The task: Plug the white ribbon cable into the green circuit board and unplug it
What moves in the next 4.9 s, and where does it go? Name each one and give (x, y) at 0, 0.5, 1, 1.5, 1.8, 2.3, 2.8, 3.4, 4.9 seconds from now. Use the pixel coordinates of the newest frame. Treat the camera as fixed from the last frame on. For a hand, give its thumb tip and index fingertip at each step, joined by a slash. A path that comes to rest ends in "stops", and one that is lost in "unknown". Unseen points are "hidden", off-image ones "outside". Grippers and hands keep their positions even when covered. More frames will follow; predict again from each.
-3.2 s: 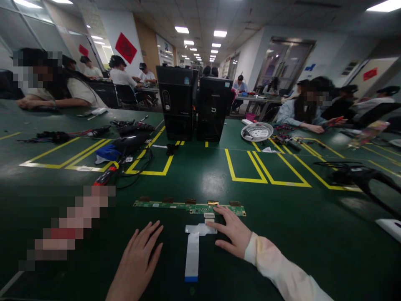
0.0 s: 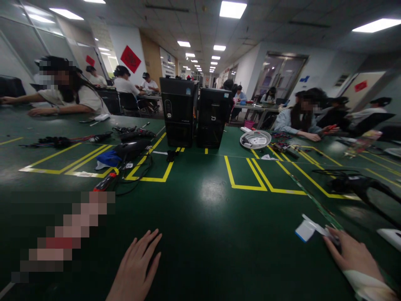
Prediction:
white ribbon cable: (310, 226) (242, 226) (190, 252) (187, 249) stops
long green circuit board: (326, 214) (326, 214) (326, 214) (326, 214) (325, 214) (316, 208) (300, 210) (297, 213) (194, 205)
right hand: (326, 235)/(326, 229) (260, 239)/(254, 221) (207, 267)/(199, 238) (233, 227)/(230, 209) (316, 216)/(327, 215) (321, 223)/(324, 217) (329, 231)/(330, 223) (327, 228)/(333, 223) (230, 226)/(224, 209)

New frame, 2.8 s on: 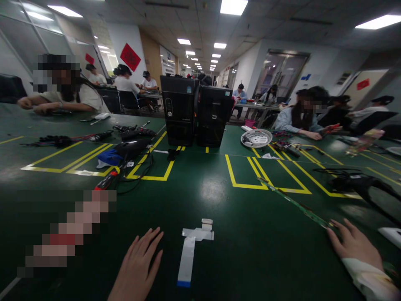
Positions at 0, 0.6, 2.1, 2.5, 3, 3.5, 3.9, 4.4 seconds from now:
white ribbon cable: (189, 247) (189, 247) (189, 247) (189, 247) (188, 234) (188, 236) stops
long green circuit board: (302, 209) (299, 212) (196, 203) (198, 206) (194, 210) stops
left hand: (159, 254)/(163, 233) (160, 254)/(163, 233) (160, 253)/(163, 233) (178, 251)/(183, 233) (209, 249)/(211, 231) (214, 249)/(214, 230) (219, 254)/(216, 230) (219, 253)/(214, 229)
right hand: (331, 230)/(332, 223) (328, 227)/(335, 223) (232, 224)/(226, 208) (228, 235)/(222, 213) (220, 241)/(215, 219) stops

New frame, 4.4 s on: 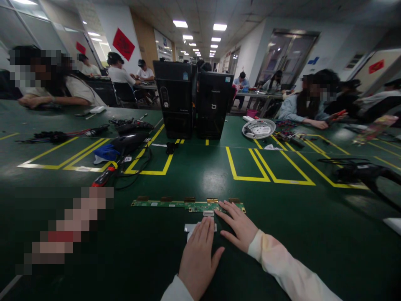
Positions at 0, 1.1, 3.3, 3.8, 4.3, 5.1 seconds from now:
white ribbon cable: (190, 231) (189, 231) (302, 218) (323, 205) (325, 214) (285, 225)
long green circuit board: (189, 205) (190, 205) (328, 219) (352, 213) (347, 210) (352, 215)
left hand: (220, 246)/(214, 222) (222, 243)/(213, 221) (167, 250)/(170, 228) stops
right hand: (222, 233)/(215, 211) (223, 232)/(215, 211) (328, 245)/(332, 230) (341, 223)/(350, 220) (343, 221)/(347, 220) (297, 224)/(292, 212)

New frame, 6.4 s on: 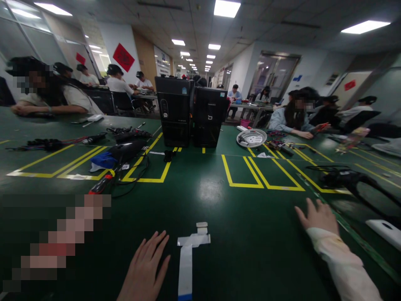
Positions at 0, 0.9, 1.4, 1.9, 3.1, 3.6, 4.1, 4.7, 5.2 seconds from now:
white ribbon cable: (187, 255) (187, 255) (187, 255) (187, 255) (187, 255) (183, 242) (187, 242) (189, 238) (189, 238)
long green circuit board: (341, 222) (323, 211) hidden hidden (187, 211) stops
left hand: (167, 258)/(168, 236) (167, 258)/(168, 236) (168, 258)/(168, 236) (167, 258)/(168, 236) (169, 256)/(170, 235) (206, 248)/(208, 229) (212, 254)/(212, 234) (211, 248)/(213, 229) (211, 248)/(213, 229)
right hand: (298, 208)/(307, 203) (334, 236)/(350, 235) unknown

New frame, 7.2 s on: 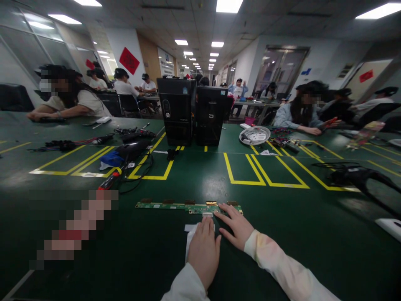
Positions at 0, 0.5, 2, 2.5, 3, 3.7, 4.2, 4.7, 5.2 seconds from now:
white ribbon cable: (189, 234) (190, 234) (193, 253) (193, 253) (192, 249) (190, 244) stops
long green circuit board: (189, 207) (189, 207) (187, 217) stops
right hand: (222, 229)/(215, 213) (222, 230)/(215, 214) (227, 237)/(216, 221) (227, 239)/(215, 222) (226, 236)/(216, 218) stops

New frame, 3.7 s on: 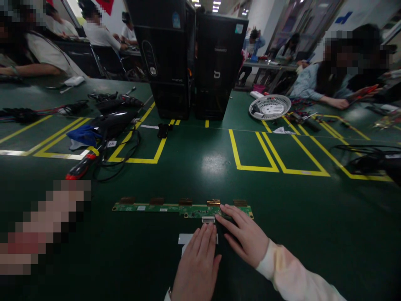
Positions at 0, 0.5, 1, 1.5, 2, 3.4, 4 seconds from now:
white ribbon cable: (186, 243) (185, 245) (186, 246) (186, 245) (186, 246) (188, 255) (241, 223)
long green circuit board: (184, 209) (183, 209) (183, 209) (183, 209) (184, 208) (184, 209) (257, 201)
left hand: (211, 253)/(216, 231) (213, 254)/(216, 230) (215, 251)/(216, 228) (216, 253)/(216, 230) (216, 251)/(215, 228) (152, 253)/(153, 230) (151, 251)/(151, 229)
right hand: (228, 234)/(216, 217) (229, 234)/(217, 217) (229, 235)/(216, 217) (228, 235)/(216, 217) (230, 236)/(217, 218) (219, 252)/(206, 229) (271, 248)/(264, 223)

